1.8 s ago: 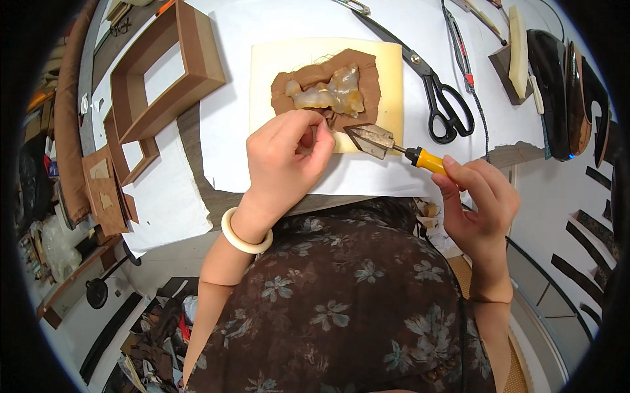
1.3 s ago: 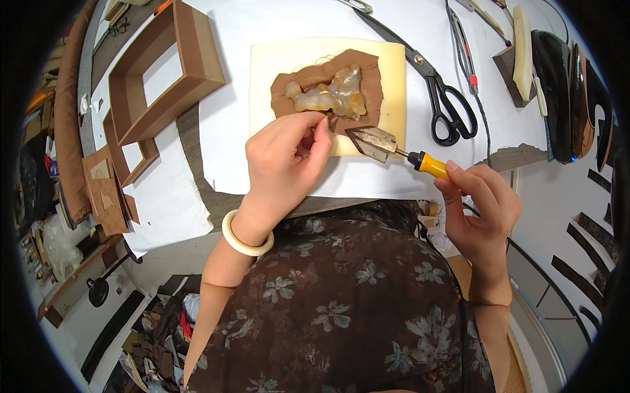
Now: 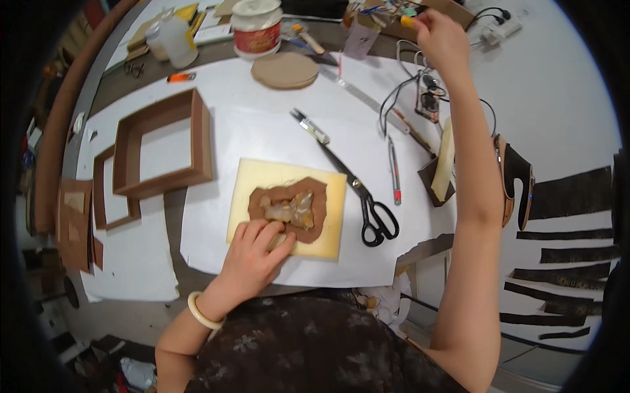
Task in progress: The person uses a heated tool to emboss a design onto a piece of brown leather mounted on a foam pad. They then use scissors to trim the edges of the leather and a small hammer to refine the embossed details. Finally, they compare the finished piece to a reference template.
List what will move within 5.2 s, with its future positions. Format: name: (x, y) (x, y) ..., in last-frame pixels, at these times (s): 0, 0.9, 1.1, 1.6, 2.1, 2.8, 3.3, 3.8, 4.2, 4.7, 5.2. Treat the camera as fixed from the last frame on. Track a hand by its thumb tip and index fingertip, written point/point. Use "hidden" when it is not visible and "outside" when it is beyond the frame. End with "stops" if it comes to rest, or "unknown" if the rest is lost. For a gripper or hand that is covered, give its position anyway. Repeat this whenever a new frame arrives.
mini iron with yellow handle: (402, 20) (366, 38) stops
carved amber stone figurine: (292, 210) (263, 200) (264, 201) (287, 127) (278, 126) (277, 132) stops
yellow foam pad with brown fabric: (288, 208) (262, 205) (262, 205) (262, 215) (261, 215) (262, 236) stops
left hand: (280, 255)/(293, 235) (286, 262)/(244, 208) (282, 261)/(244, 213) (258, 272)/(242, 218) (249, 243)/(230, 221) (239, 233)/(236, 189) (242, 229)/(237, 195) (274, 265)/(260, 237) (283, 268)/(262, 237) (284, 267)/(267, 240) (285, 266)/(266, 244)
right hand: (421, 22)/(422, 18) (290, 227)/(271, 209) (289, 221)/(272, 208) (289, 140)/(296, 124) (284, 133)/(289, 119) (268, 213)/(243, 172) (260, 217)/(237, 189) (267, 217)/(249, 188) (258, 219)/(252, 208) (249, 223)/(253, 208) (246, 220)/(248, 211)

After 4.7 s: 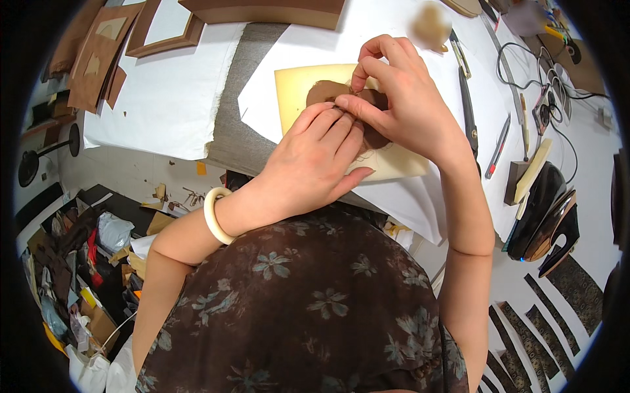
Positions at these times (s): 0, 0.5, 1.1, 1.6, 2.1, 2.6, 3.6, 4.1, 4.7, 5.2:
yellow foam pad with brown fabric: (351, 120) (352, 121) (351, 121) (356, 125) (354, 127) (354, 127) (337, 129) (334, 126) (345, 113) (346, 115)
left hand: (361, 169)/(362, 129) (364, 169)/(358, 134) (361, 170)/(361, 128) (340, 104)/(344, 86) (334, 96)/(333, 87) (344, 105)/(336, 90) (340, 94)/(331, 88) (343, 92)/(332, 83) (310, 96)/(301, 99) (322, 111)/(310, 108)
right hand: (351, 99)/(366, 85) (350, 94)/(359, 85) (350, 96)/(356, 93) (373, 103)/(370, 90) (362, 91)/(364, 84) (357, 91)/(359, 80) (347, 101)/(362, 67) (345, 103)/(358, 65) (379, 105)/(409, 73) (344, 135)/(345, 125)

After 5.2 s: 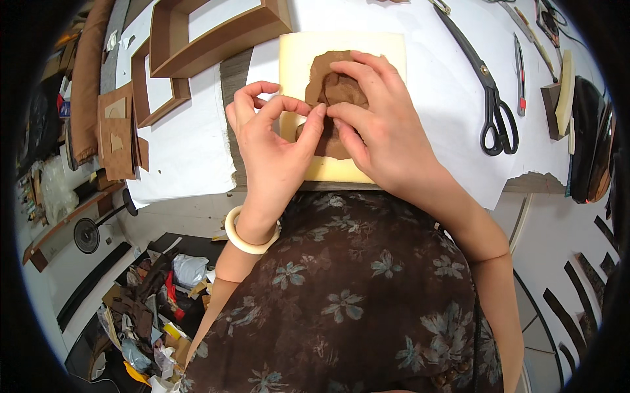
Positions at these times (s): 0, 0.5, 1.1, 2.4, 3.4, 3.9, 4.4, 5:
mini iron with yellow handle: hidden hidden hidden hidden hidden hidden outside (424, 128)
yellow foam pad with brown fabric: (340, 106) (338, 107) (336, 106) (334, 105) (349, 106) (360, 104) (363, 103) (373, 106)
left hand: (317, 112)/(303, 113) (315, 118)/(304, 116) (304, 121)/(297, 117) (308, 113)/(297, 116) (317, 112)/(306, 118) (327, 107)/(319, 111) (334, 107)/(326, 109) (346, 112)/(337, 112)

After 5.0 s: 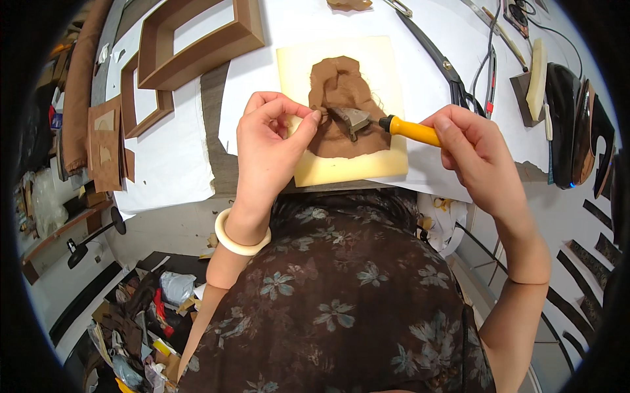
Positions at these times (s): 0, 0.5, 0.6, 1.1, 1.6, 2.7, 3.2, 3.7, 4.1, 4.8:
yellow foam pad with brown fabric: (343, 110) (355, 113) (358, 112) (363, 110) (365, 110) (360, 110) (364, 109) (310, 101) stops
large black scissors: (454, 79) (454, 79) (454, 79) (454, 79) (454, 79) (454, 79) (454, 79) (454, 79) (449, 75) (439, 186)
left hand: (317, 117)/(309, 118) (329, 119)/(323, 120) (330, 120)/(325, 121) (336, 117)/(330, 119) (338, 117)/(331, 120) (303, 106)/(358, 82) (300, 108)/(342, 82) (339, 165)/(305, 121) (349, 152)/(326, 109) (330, 122)/(323, 107)
right hand: (433, 120)/(422, 138) (440, 99)/(423, 120) (444, 100)/(428, 121) (443, 106)/(426, 124) (454, 109)/(434, 122) unknown

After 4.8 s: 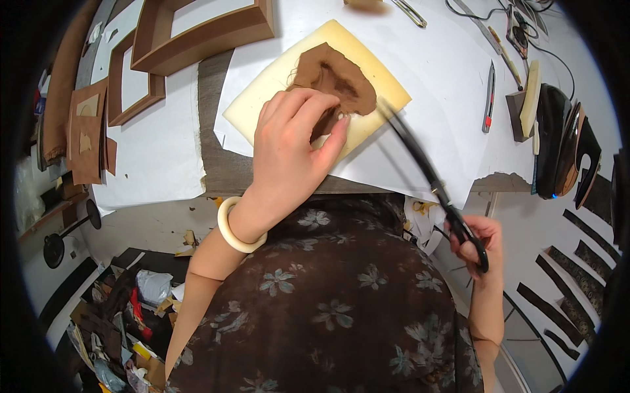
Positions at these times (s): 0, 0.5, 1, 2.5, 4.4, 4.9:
large black scissors: (440, 194) (414, 193) (411, 192) (455, 128) stops
right hand: (458, 246)/(450, 218) (439, 239)/(426, 222) (438, 239)/(424, 223) (363, 121)/(363, 103) unknown

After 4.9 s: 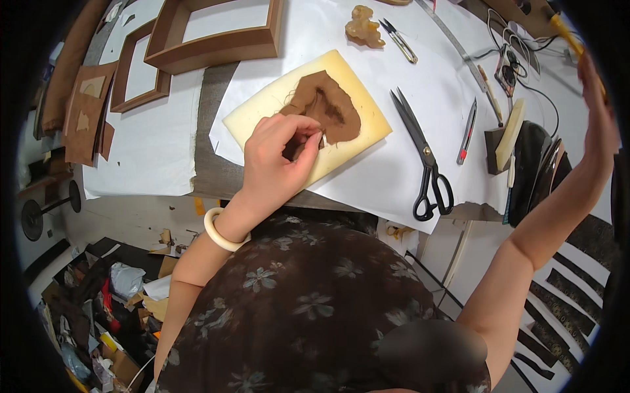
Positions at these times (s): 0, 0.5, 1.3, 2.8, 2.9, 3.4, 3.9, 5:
mini iron with yellow handle: hidden (386, 156) (392, 172) outside outside outside hidden hidden
left hand: (314, 137)/(313, 128) (312, 136)/(311, 126) (314, 139)/(312, 132) (317, 184)/(320, 132) (317, 182)/(316, 128) (319, 180)/(318, 126) stops
right hand: (575, 58)/(574, 52) (417, 173)/(411, 158) (416, 191)/(411, 178) outside outside unknown

